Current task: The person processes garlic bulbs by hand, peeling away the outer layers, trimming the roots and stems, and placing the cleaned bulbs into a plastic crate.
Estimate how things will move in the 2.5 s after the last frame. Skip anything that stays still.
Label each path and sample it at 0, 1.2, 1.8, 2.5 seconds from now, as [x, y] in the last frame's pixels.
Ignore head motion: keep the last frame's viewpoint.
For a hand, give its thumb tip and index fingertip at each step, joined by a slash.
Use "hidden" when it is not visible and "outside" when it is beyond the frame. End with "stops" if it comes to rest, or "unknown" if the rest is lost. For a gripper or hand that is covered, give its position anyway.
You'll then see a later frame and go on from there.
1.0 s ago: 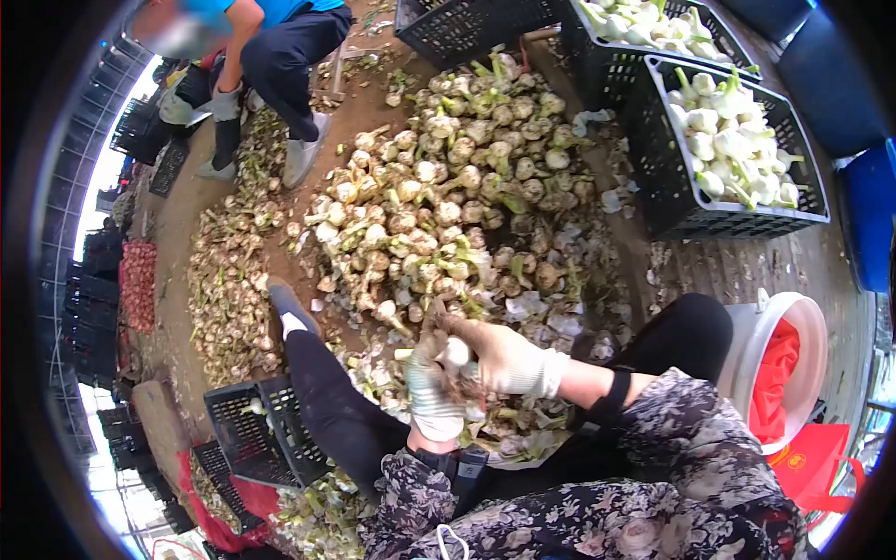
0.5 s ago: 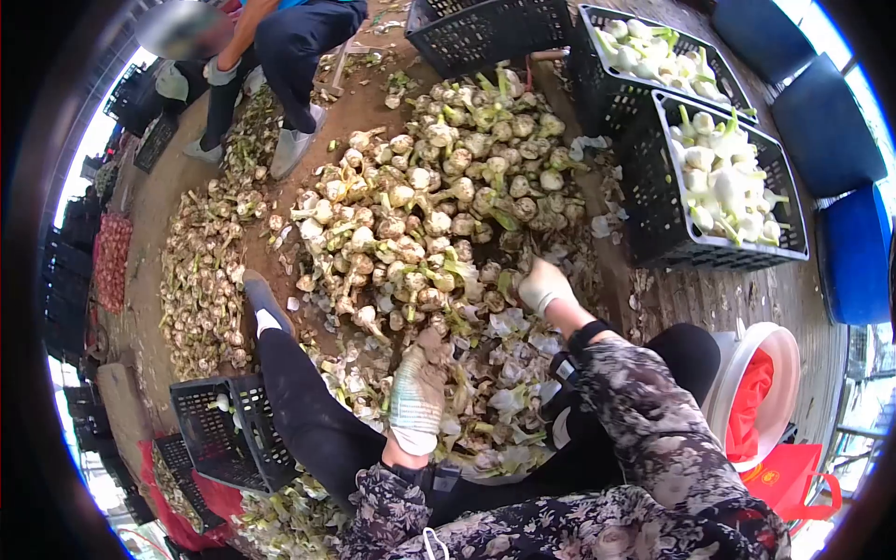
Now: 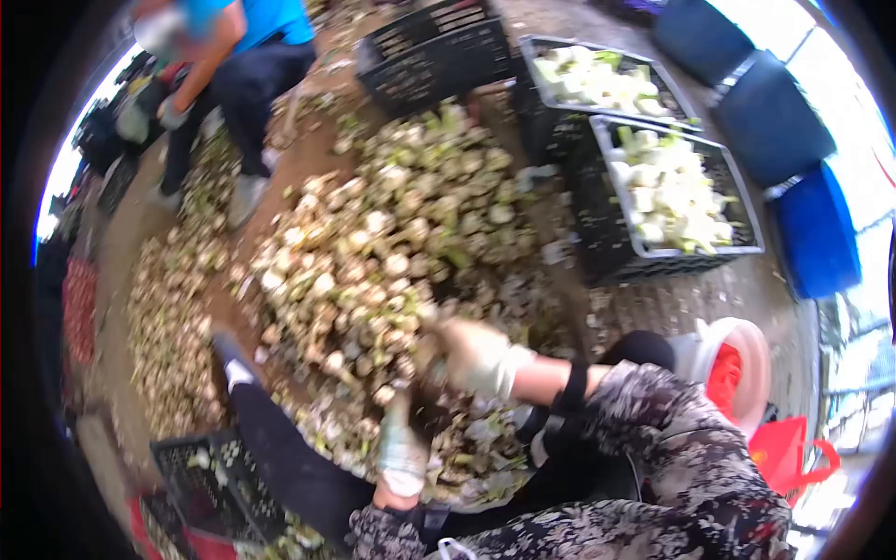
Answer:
garlic bulb with green stem: [431, 340] [436, 388] [423, 385] [429, 373]
left hand: [396, 389]/[425, 381] [434, 402]/[432, 368] [447, 402]/[402, 371] [420, 370]/[434, 371]
right hand: [440, 362]/[433, 339] [440, 361]/[435, 346] [443, 371]/[440, 368] [448, 370]/[440, 356]

